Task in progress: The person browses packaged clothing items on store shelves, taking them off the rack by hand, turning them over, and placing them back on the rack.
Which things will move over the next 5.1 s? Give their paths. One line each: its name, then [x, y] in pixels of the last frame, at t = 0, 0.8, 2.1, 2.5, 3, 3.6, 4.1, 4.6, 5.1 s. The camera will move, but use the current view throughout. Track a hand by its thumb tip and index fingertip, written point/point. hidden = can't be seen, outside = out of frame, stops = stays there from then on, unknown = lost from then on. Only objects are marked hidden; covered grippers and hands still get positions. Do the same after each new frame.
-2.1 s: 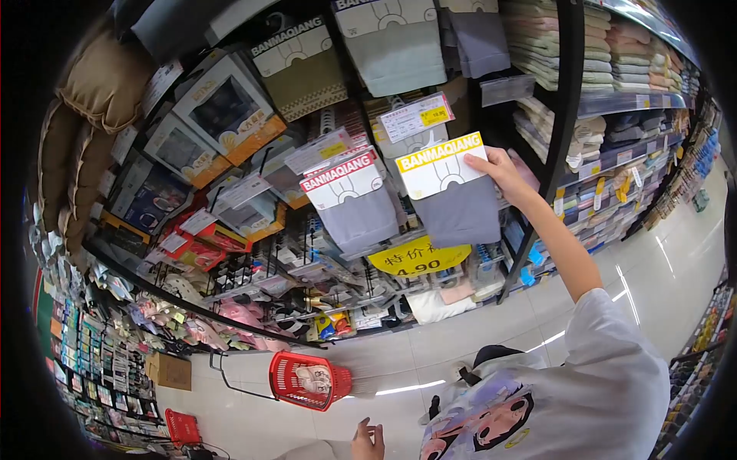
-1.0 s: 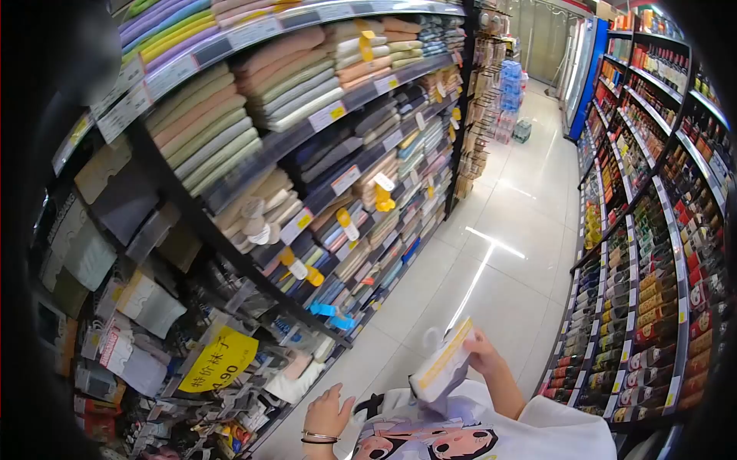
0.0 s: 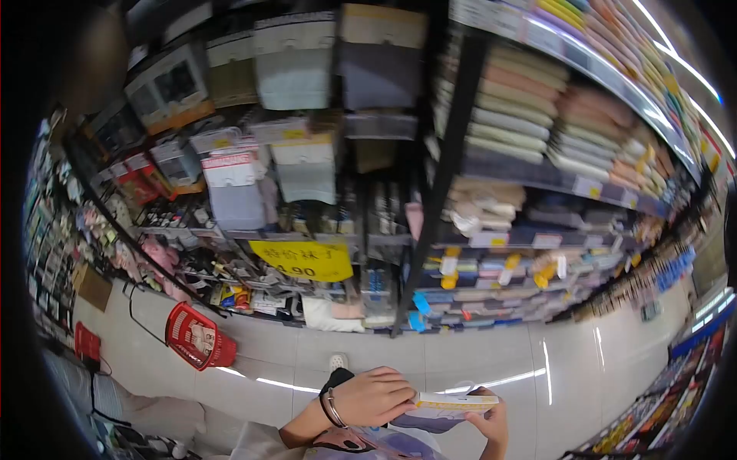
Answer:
gray-purple underwear pack with yellow header: [447, 411] [338, 263] [467, 349] [486, 382] [476, 363] [406, 307] [243, 314] [234, 316] [350, 335]
left hand: [411, 408]/[405, 400] [210, 283]/[214, 279] [374, 332]/[379, 326] [389, 399]/[388, 395] [371, 394]/[368, 389] [290, 318]/[283, 299] [236, 335]/[230, 330] [229, 337]/[217, 329] [331, 333]/[317, 305]
right hand: [462, 413]/[466, 402] [348, 269]/[356, 261] [476, 367]/[485, 365] [502, 378]/[506, 369] [493, 362]/[495, 354] [425, 302]/[428, 292] [255, 308]/[253, 294] [240, 315]/[244, 300] [374, 352]/[382, 333]

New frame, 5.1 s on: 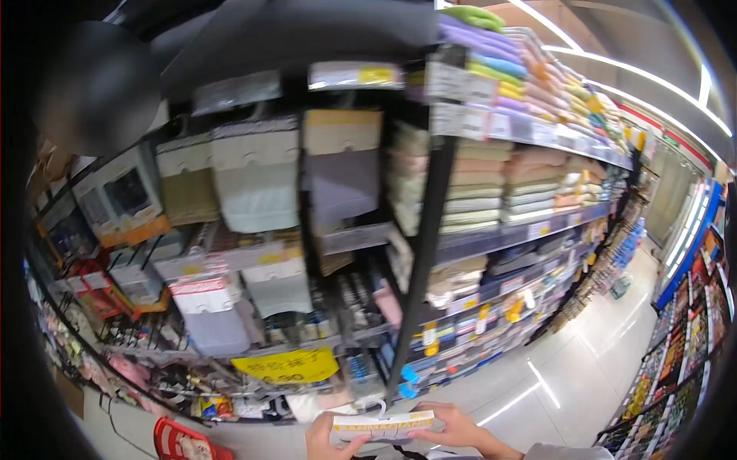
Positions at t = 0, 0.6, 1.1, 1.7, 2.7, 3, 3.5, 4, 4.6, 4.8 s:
gray-purple underwear pack with yellow header: [383, 430] [547, 442] [536, 449] [361, 387] [324, 274] [344, 256] [346, 239] [336, 244] stops
left hand: [364, 434]/[342, 415] [536, 452]/[528, 442] outside outside outside outside unknown
right hand: [412, 436]/[411, 419] [563, 443]/[564, 429] [552, 445]/[549, 429] [390, 376]/[386, 357] [364, 249]/[370, 244] [370, 236]/[382, 226] [352, 211]/[370, 203] unknown

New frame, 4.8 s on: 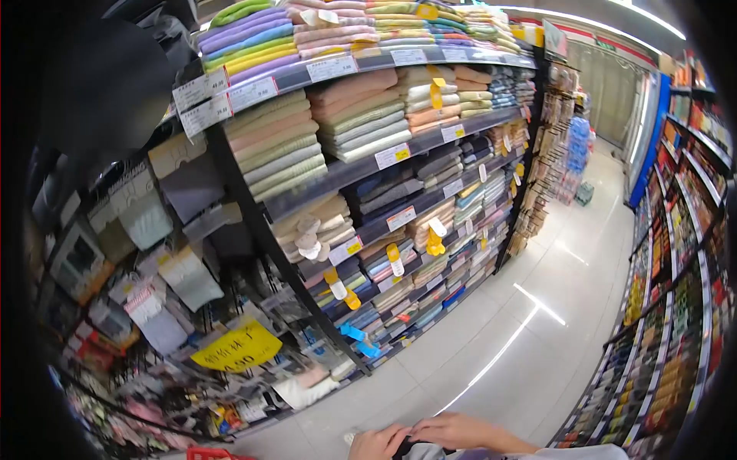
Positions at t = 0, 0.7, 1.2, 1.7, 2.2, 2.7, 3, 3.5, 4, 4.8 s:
left hand: [399, 432]/[399, 429] [469, 433]/[463, 429] outside outside outside [302, 445]/[288, 437] [402, 341]/[395, 335] [408, 322]/[396, 318] outside outside
right hand: [432, 437]/[418, 433] [504, 392]/[498, 382] [412, 370]/[396, 374] outside outside [320, 434]/[309, 423] [420, 347]/[413, 343] [436, 321]/[430, 322] [323, 365]/[319, 366] [200, 278]/[198, 261]

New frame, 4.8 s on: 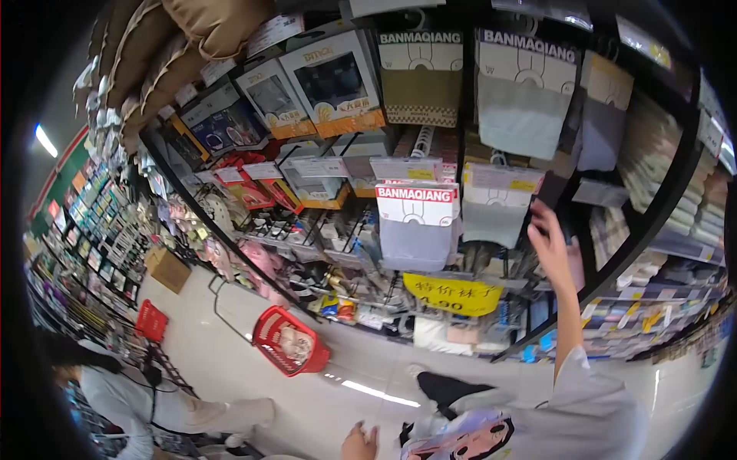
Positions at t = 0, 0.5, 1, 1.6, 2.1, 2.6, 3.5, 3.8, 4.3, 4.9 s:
pale green underwear pack with yellow header: [495, 209] [487, 212] [531, 235] [510, 308] [499, 385] [502, 401] [493, 352] [493, 334] [506, 325] [503, 308]
left hand: [377, 429]/[363, 422] [376, 359]/[365, 349] [385, 353]/[377, 346] [395, 344]/[390, 328] [399, 418]/[401, 403] [271, 387]/[274, 371] [267, 363]/[285, 358] [238, 294]/[245, 251] [312, 243]/[281, 207] [430, 335]/[423, 327]
right hand: [530, 230]/[536, 207] [515, 204]/[524, 200] [557, 225]/[558, 220] [543, 308]/[544, 304] [528, 390]/[536, 381] [530, 402]/[535, 393] [520, 350]/[528, 328] [517, 328]/[525, 312] [527, 320]/[534, 307] [521, 303]/[528, 288]

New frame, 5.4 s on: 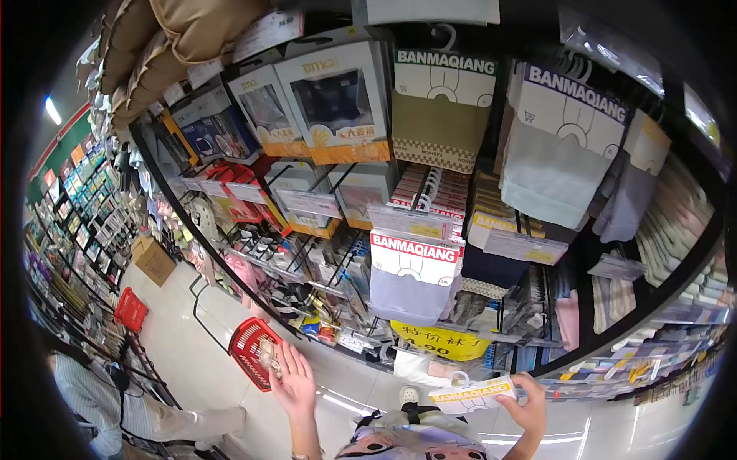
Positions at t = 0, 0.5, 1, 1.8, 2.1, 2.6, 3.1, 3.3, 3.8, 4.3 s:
pale green underwear pack with yellow header: [473, 397] outside outside outside outside hidden hidden hidden hidden hidden
left hand: [270, 365]/[277, 346] outside outside outside outside unknown
right hand: [495, 398]/[507, 384] outside outside outside unknown

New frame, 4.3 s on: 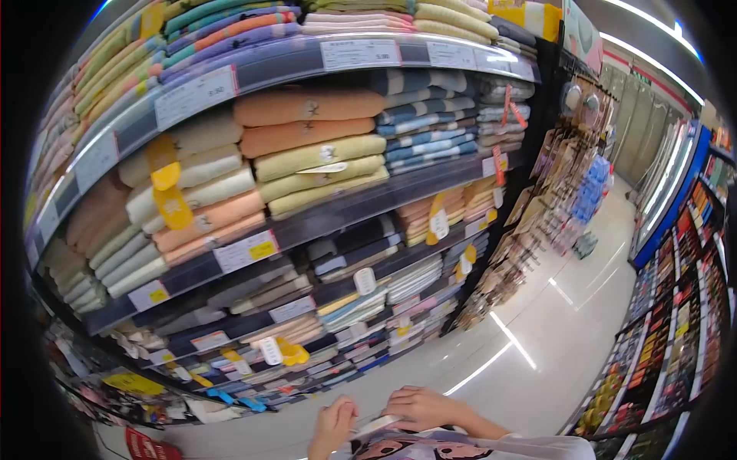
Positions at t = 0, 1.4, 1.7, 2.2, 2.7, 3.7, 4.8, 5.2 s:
pale green underwear pack with yellow header: [378, 426] [439, 378] outside outside outside [551, 394] outside outside
left hand: [350, 402]/[356, 414] [424, 367]/[420, 366] outside outside outside [551, 390]/[540, 388] outside outside
right hand: [393, 428]/[388, 414] [443, 382]/[432, 376] [359, 458]/[345, 453] outside outside [553, 399]/[551, 388] outside outside

